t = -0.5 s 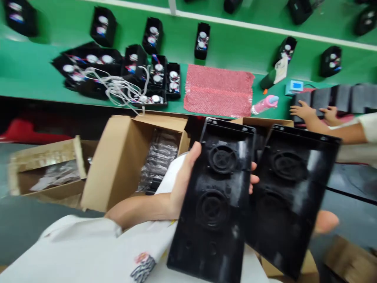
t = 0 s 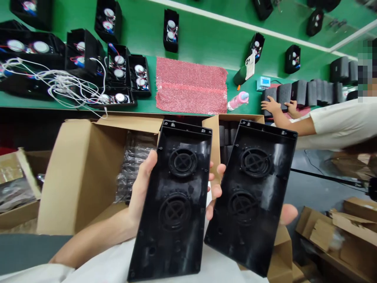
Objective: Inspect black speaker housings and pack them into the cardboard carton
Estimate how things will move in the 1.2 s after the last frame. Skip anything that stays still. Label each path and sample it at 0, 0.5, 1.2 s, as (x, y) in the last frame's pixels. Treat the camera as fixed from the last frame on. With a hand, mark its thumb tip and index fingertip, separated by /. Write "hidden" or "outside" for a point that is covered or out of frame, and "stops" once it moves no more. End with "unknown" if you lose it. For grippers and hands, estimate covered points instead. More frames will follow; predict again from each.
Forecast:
black speaker housing shell: (174, 203) (205, 158) (220, 142)
black speaker housing shell: hidden (220, 163) (227, 142)
left hand: (155, 143)/(216, 170) (206, 149)/(201, 130) (230, 127)/(218, 122)

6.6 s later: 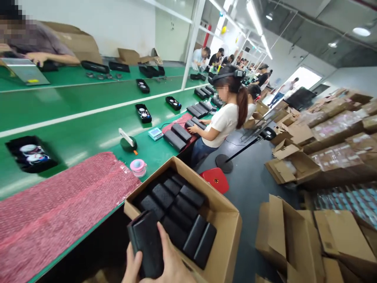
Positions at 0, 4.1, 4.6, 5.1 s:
black speaker housing shell: (137, 248) hidden hidden outside
black speaker housing shell: (150, 245) hidden outside outside

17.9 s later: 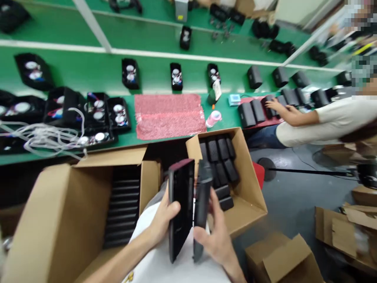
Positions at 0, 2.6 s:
left hand: (177, 199)/(185, 176) (132, 196)/(124, 195)
right hand: (192, 223)/(208, 181) (171, 181)/(176, 169)

